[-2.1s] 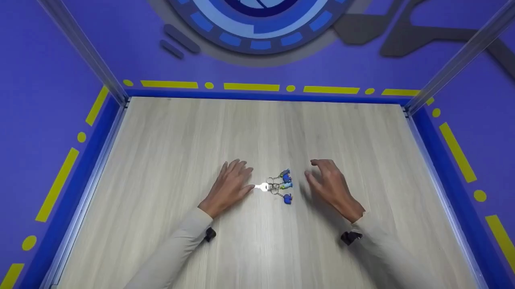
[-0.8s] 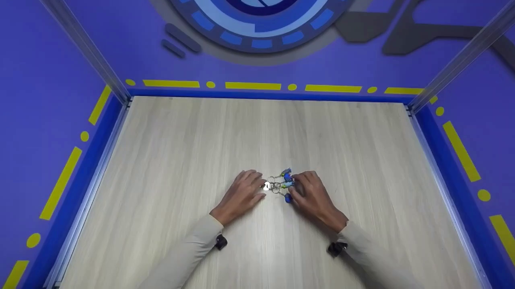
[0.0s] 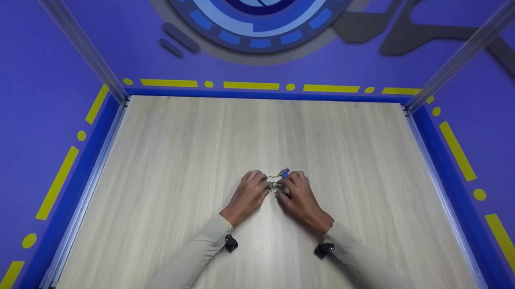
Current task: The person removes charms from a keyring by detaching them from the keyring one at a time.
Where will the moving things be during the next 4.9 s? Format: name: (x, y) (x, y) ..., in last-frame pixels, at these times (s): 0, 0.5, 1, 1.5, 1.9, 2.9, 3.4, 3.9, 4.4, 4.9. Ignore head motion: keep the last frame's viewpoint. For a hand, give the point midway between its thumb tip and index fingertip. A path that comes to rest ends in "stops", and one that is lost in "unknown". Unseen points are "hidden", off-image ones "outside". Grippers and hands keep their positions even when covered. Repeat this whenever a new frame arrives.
left hand: (272, 190) (271, 189) (272, 184) (274, 179) (276, 179) (276, 180) (278, 183) (277, 179) (277, 182) (280, 183)
right hand: (281, 190) (279, 189) (281, 188) (279, 186) (277, 186) (285, 184) (288, 184) stops

